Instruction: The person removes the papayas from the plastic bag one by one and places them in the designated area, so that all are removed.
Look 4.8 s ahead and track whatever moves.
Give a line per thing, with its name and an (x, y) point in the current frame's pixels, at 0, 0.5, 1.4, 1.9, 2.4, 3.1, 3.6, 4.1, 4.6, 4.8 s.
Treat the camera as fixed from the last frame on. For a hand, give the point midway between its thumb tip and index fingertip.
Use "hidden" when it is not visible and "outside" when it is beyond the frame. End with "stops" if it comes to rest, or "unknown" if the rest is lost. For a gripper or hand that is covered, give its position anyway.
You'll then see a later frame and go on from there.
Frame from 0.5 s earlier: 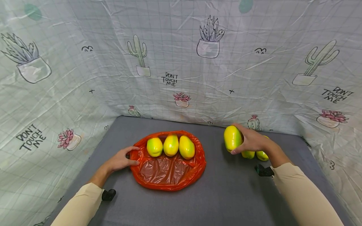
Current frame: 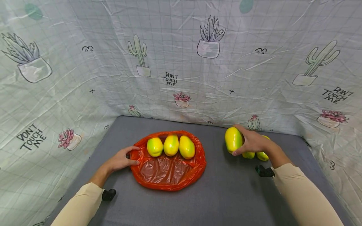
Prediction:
yellow-green papaya: (234, 140) (234, 141) (233, 144) (231, 146) stops
right hand: (231, 139) (231, 142) (231, 143) (230, 146) stops

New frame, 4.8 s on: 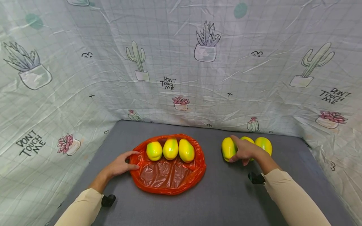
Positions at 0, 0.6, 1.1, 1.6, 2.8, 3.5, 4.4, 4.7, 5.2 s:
right hand: (229, 149) (230, 147) (226, 145) (216, 148) (194, 151) (187, 149) (182, 148) stops

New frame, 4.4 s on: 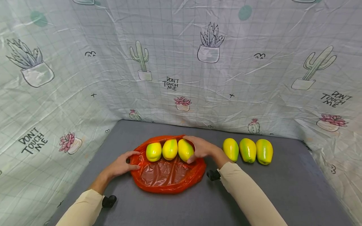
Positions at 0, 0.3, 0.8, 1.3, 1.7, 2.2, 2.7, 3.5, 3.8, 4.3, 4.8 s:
yellow-green papaya: (186, 151) (184, 150) (184, 150) (185, 148) (188, 147) (195, 146) (201, 146) (211, 149) (215, 150) (222, 150) (231, 153)
right hand: (183, 149) (182, 149) (181, 149) (182, 148) (185, 146) (191, 145) (197, 145) (208, 149) (212, 149) (219, 150) (227, 152)

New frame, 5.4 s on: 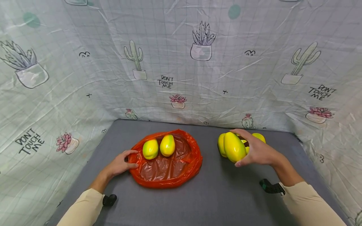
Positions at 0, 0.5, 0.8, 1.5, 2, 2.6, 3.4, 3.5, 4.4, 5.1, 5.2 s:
yellow-green papaya: (235, 148) (244, 149) (246, 149) (259, 153) (266, 155) (269, 160) (268, 163) (268, 164) (268, 166) stops
right hand: (231, 147) (240, 149) (244, 149) (257, 151) (264, 154) (267, 158) (266, 162) (266, 162) (265, 165) stops

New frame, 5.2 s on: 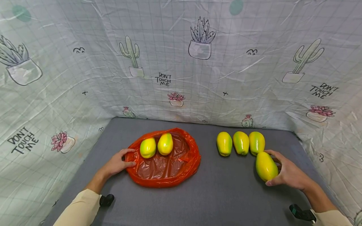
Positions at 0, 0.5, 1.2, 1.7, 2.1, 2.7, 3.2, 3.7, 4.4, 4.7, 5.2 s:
right hand: (264, 166) (264, 167) (263, 169) (263, 170) (264, 171) (265, 170) (269, 162) (265, 157) (253, 154) (249, 153) (244, 153)

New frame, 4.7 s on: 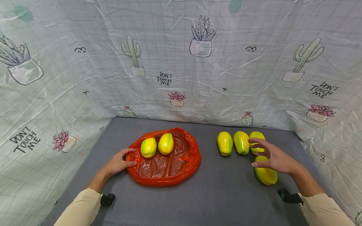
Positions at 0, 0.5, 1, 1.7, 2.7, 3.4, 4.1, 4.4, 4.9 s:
right hand: (249, 152) (244, 152) (238, 151) (228, 149) (212, 149) (199, 149) (185, 148) (182, 147) (177, 145)

